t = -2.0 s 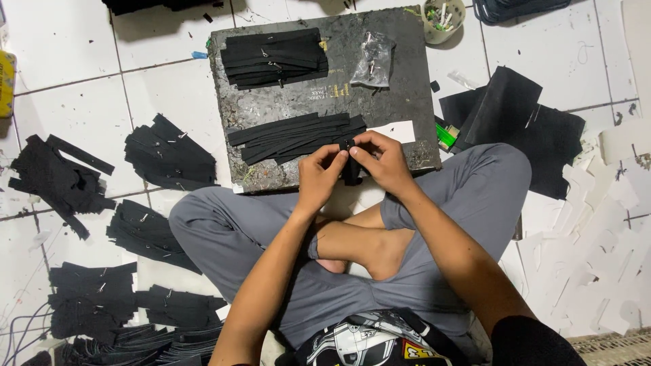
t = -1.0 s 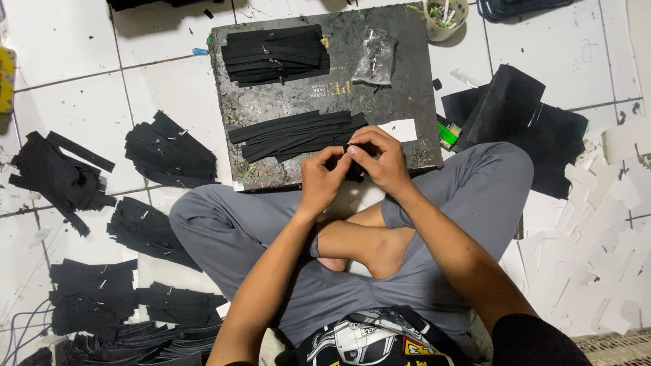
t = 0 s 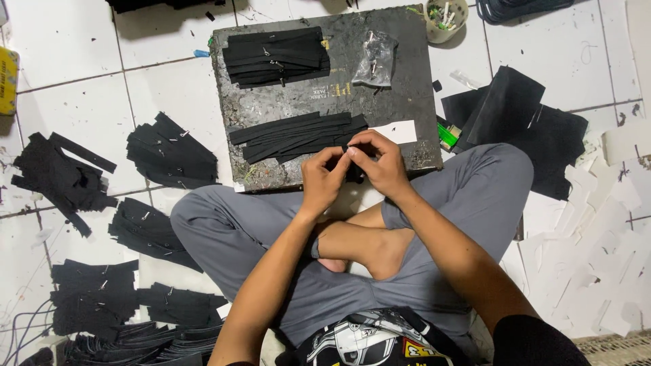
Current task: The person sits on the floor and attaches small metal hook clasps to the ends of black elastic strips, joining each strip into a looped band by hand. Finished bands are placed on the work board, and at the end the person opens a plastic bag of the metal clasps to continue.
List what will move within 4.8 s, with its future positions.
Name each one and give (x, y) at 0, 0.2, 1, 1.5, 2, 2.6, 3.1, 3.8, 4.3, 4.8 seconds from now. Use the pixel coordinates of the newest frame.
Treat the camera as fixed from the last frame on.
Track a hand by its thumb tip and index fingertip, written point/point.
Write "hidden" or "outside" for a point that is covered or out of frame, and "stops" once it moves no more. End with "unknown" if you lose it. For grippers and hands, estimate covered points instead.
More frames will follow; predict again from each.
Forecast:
left hand: (349, 156)/(349, 156) (347, 154)/(348, 154) (345, 155)/(347, 152) (346, 155)/(349, 153) (348, 154)/(351, 152) (347, 154)/(348, 153) (347, 153)/(347, 152) (350, 159)/(351, 158) (343, 158)/(345, 150) (332, 148)/(335, 148)
right hand: (348, 150)/(349, 146) (348, 150)/(350, 144) (348, 150)/(349, 142) (349, 148)/(347, 145) (350, 147)/(348, 145) (348, 151)/(346, 145) (349, 153)/(350, 142) (352, 153)/(352, 147) (350, 153)/(351, 150) (348, 167)/(349, 160)

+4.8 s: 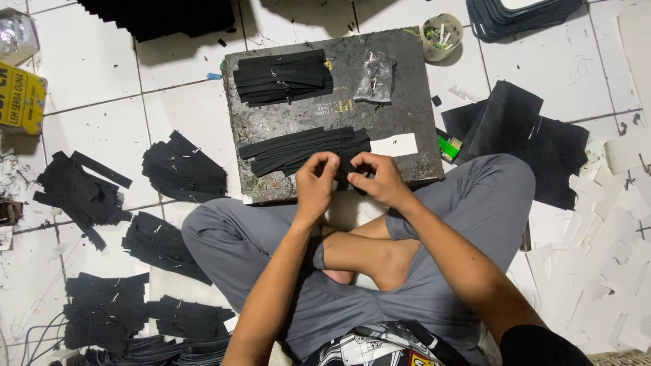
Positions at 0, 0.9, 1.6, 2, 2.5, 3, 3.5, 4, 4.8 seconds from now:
black fabric strip with metal clasp: (345, 175) (346, 173) (342, 162) (348, 172) (343, 164) (338, 159) (323, 148) (287, 93) (287, 93)
left hand: (336, 161)/(338, 161) (340, 164)/(338, 162) (321, 154)/(322, 158) (339, 162)/(337, 164) (328, 158)/(331, 165) (305, 154)/(310, 158) (283, 147)/(286, 153) (245, 105)/(225, 97) (300, 148)/(296, 137)
right hand: (351, 179)/(352, 172) (349, 169)/(347, 168) (355, 168)/(346, 166) (350, 171)/(346, 163) (347, 172)/(345, 175) (356, 170)/(348, 154) (357, 144)/(356, 128) (326, 73)/(326, 45) (375, 146)/(371, 142)

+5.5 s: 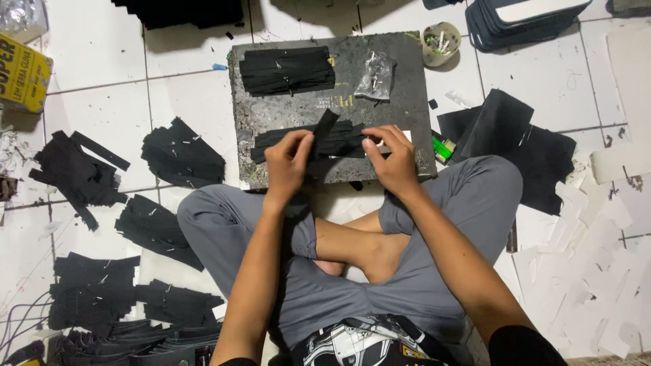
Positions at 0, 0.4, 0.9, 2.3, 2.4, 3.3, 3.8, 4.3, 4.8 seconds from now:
black fabric strip: (318, 133) (351, 157) (356, 160) (350, 167) (350, 165) (326, 128) stops
clear plastic bag of metal clasps: (375, 77) (375, 77) (375, 77) (375, 77) (375, 77) (386, 86) (391, 97) (390, 89) (393, 82)
left hand: (311, 137)/(313, 138) (349, 156)/(357, 160) (345, 153)/(352, 148) (348, 160)/(349, 157) (347, 158)/(348, 156) (356, 95)/(357, 87) (379, 87)/(379, 74) (374, 86)/(375, 72) (376, 80)/(377, 69)
right hand: (364, 139)/(362, 133) (367, 145)/(363, 139) (361, 153)/(363, 152) (367, 135)/(366, 131) (375, 119)/(377, 110) (397, 97)/(398, 80) (389, 91)/(392, 82) (390, 88)/(395, 77) (392, 89)/(396, 75)

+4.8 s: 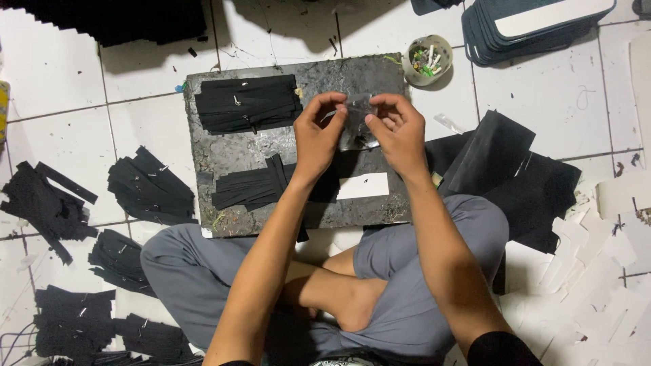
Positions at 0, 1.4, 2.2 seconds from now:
clear plastic bag of metal clasps: (357, 122) (347, 112) (350, 106)
left hand: (345, 109)/(346, 97) (339, 117)/(340, 113) (341, 131)/(336, 108)
right hand: (366, 117)/(371, 101) (361, 135)/(361, 116) (369, 121)/(366, 118)

